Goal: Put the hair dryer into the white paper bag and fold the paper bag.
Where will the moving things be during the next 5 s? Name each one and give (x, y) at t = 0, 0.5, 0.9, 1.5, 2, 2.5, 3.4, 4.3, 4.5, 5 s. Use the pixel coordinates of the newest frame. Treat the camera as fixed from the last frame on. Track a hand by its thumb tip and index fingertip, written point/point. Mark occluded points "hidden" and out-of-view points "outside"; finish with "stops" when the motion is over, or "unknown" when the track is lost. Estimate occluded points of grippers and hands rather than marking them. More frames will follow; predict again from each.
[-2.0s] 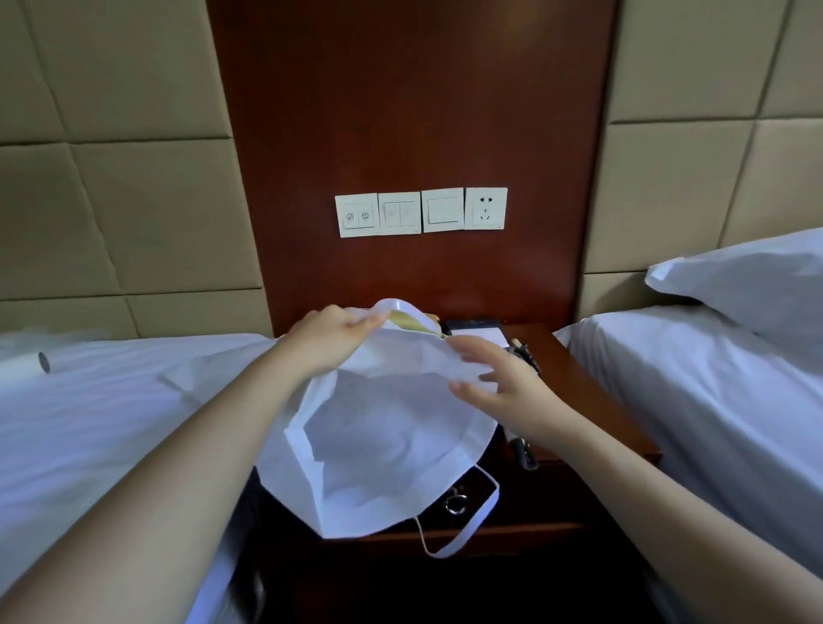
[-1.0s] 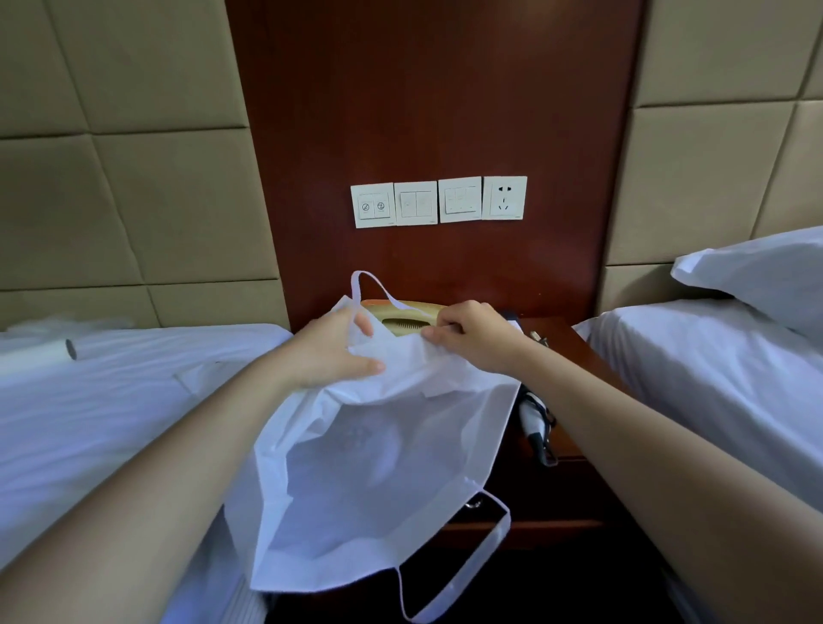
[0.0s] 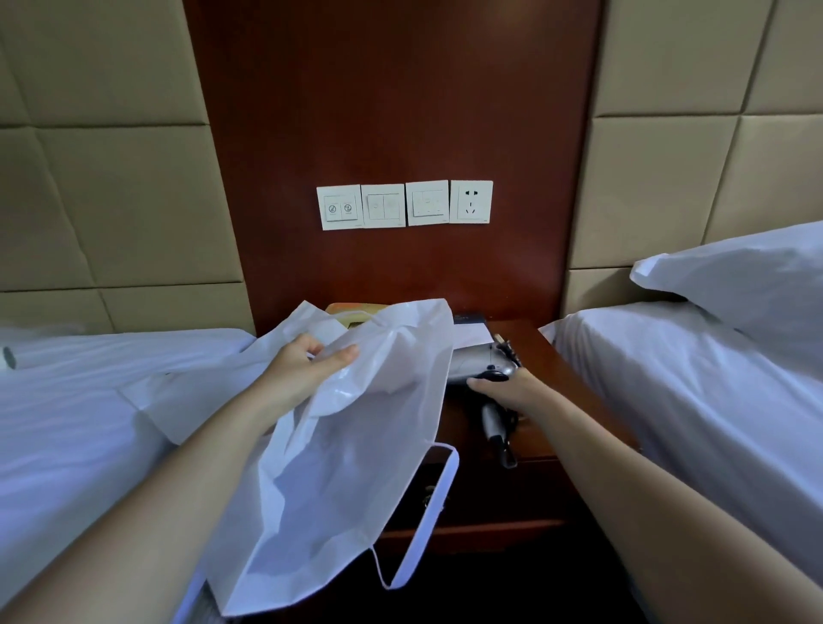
white paper bag: (321, 444) (323, 440) (327, 451) (328, 449) (326, 450) (322, 449) (333, 416) (341, 457) (324, 469) (325, 362)
silver and black hair dryer: (489, 380) (489, 376) (482, 373) (481, 377) (481, 374) (476, 372) (498, 335) (370, 418) (329, 403) (359, 399)
left hand: (356, 342)/(328, 360) (357, 344)/(332, 353) (360, 352)/(328, 363) (358, 351)/(312, 362) (357, 351)/(314, 365) (351, 347)/(308, 363) (353, 323)/(317, 332) (374, 319)/(327, 324) (354, 305)/(313, 317) (287, 222)/(283, 201)
right hand: (460, 382)/(488, 387) (465, 391)/(526, 354) (461, 399)/(492, 367) (468, 400)/(496, 365) (470, 399)/(504, 371) (469, 407)/(488, 369) (475, 330)/(489, 315) (372, 449)/(386, 391) (340, 425)/(350, 381) (362, 420)/(377, 380)

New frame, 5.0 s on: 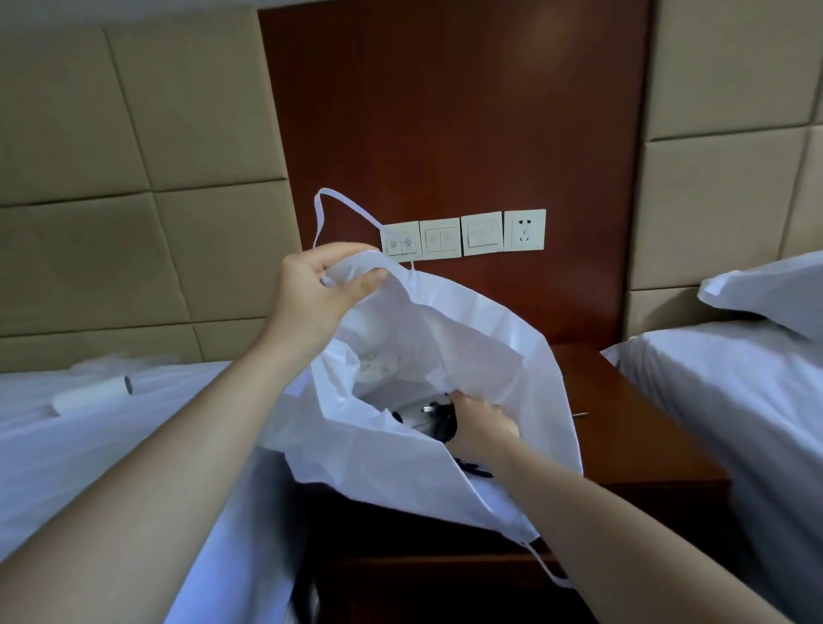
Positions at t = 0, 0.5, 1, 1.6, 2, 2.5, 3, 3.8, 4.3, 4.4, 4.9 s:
white paper bag: (418, 386) (461, 393) (436, 395) (439, 466) (436, 494) (430, 466) (433, 487) (450, 491) (439, 488) (443, 485) (446, 477)
silver and black hair dryer: (435, 422) (388, 403) (390, 398) (404, 415) (404, 415) hidden hidden hidden hidden hidden hidden
left hand: (385, 265)/(380, 248) (424, 281)/(426, 259) (392, 280)/(398, 271) (433, 326)/(424, 311) (475, 447)/(489, 388) (506, 579)/(523, 580) (462, 426)/(453, 429) (483, 434)/(471, 403) (481, 458)/(473, 424) (478, 459)/(471, 424) (490, 504)/(478, 453)
right hand: (437, 443)/(448, 404) (379, 416)/(391, 387) (376, 415)/(403, 373) (454, 444)/(434, 426) (556, 354)/(550, 376) (510, 440)/(491, 478) (523, 396)/(512, 364) (625, 468)/(650, 492) (588, 476)/(611, 501) (603, 489)/(626, 521) (626, 537)/(621, 504)

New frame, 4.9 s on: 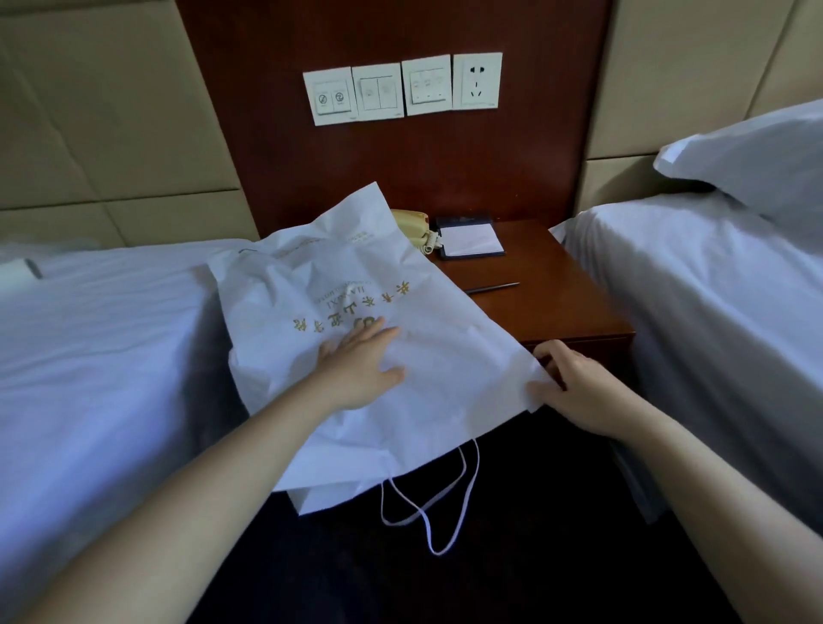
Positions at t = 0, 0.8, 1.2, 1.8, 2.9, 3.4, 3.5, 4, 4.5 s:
white paper bag: (366, 341) (362, 360) (361, 353) (366, 337) (365, 357) (365, 356) (360, 361) (354, 356) (374, 354)
left hand: (406, 362)/(401, 320) (253, 384)/(254, 400) (273, 377)/(269, 390) (259, 350)/(264, 372) (274, 352)/(291, 363) (255, 347)/(252, 360) (253, 346)/(250, 365) (233, 337)/(226, 357) (276, 367)/(253, 339)
right hand: (526, 383)/(530, 357) (340, 489)/(359, 535) (353, 498)/(357, 514) (320, 458)/(308, 492) (320, 489)/(308, 529) (340, 480)/(348, 546) (312, 506)/(352, 568) (306, 510)/(356, 558) (350, 440)/(343, 503)

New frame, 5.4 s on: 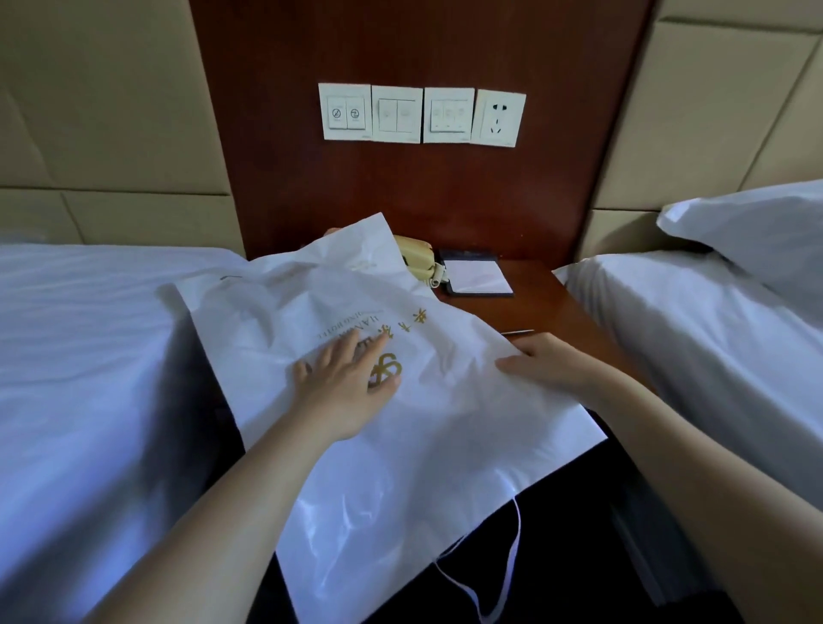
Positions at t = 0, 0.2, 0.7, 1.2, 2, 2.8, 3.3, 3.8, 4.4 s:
white paper bag: (386, 399) (383, 411) (393, 415) (389, 409) (391, 356) (382, 322) (376, 315) (369, 351) (342, 339)
left hand: (396, 371)/(387, 328) (388, 396)/(381, 342) (373, 425)/(385, 387) (279, 585)/(357, 484) (298, 404)/(312, 413) (254, 362)/(268, 370) (203, 329)/(212, 334) (193, 335)/(206, 340) (137, 308)/(169, 317)
right hand: (497, 363)/(500, 375) (501, 394)/(500, 392) (545, 426)/(541, 434) (557, 402)/(570, 420) (563, 384)/(556, 378) (486, 336)/(477, 316) (522, 258)/(546, 304) (478, 410)/(451, 371) (462, 335)/(468, 370)

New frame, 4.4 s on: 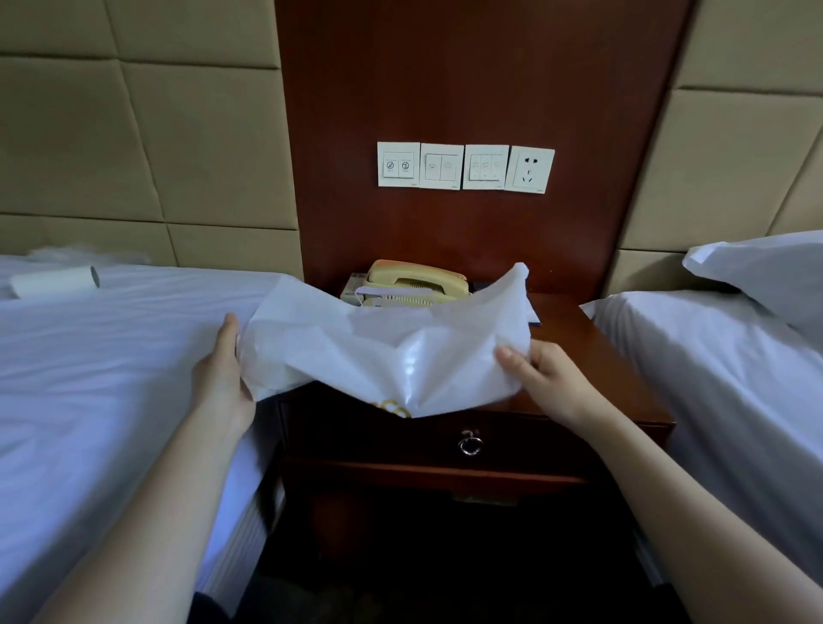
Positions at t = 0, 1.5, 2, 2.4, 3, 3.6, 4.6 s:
white paper bag: (392, 347) (418, 374) (408, 375) (412, 369) (405, 369) (398, 367) (380, 358)
left hand: (240, 316)/(259, 324) (317, 340)/(283, 335) (296, 343)/(303, 347) (381, 331)/(365, 309) (354, 344)/(314, 366) (326, 392)/(332, 399) (383, 362)/(382, 362)
right hand: (490, 348)/(494, 379) (497, 331)/(526, 319) (504, 340)/(492, 329) (481, 330)/(478, 317) (396, 350)/(402, 322) (416, 364)/(427, 379) (399, 369)/(393, 352)

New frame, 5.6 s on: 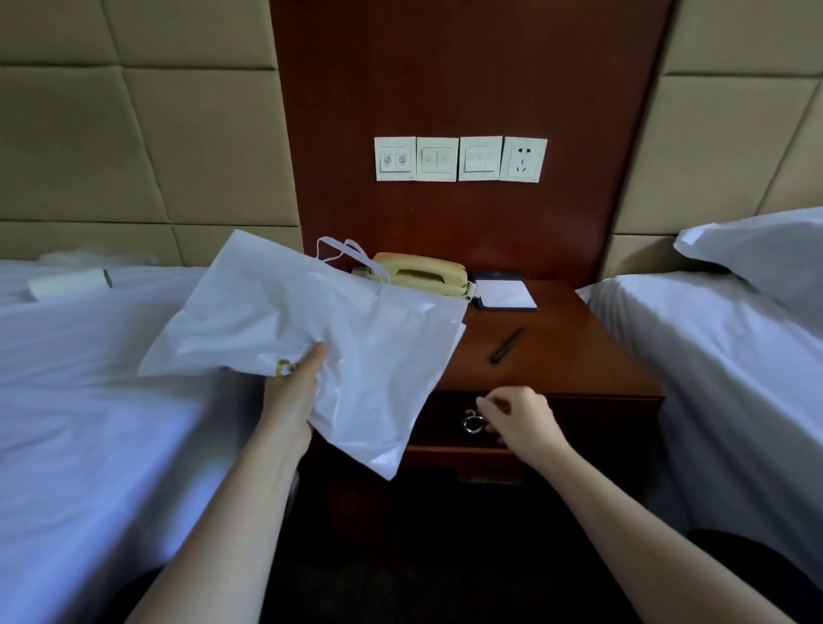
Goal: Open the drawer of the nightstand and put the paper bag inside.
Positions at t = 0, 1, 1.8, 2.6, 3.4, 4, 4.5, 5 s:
white paper bag: (321, 341) (317, 347) (439, 422) (494, 481) (512, 504) (514, 497) (487, 490) (503, 492)
wooden nightstand drawer with ring pull: (472, 421) (472, 438) (520, 613) stops
left hand: (326, 343)/(321, 346) (313, 347)/(312, 352) (412, 428)/(414, 412) (502, 492)/(508, 480) (348, 466)/(354, 465) (407, 436)/(392, 454) (380, 429)/(365, 440) (503, 454)/(490, 411)
right hand: (479, 399)/(480, 417) (475, 446)/(472, 449) (583, 465)/(563, 526) (625, 454)/(602, 457) (630, 465)/(619, 478) (606, 431)/(604, 440) (580, 451)/(586, 458) (540, 403)/(542, 364)

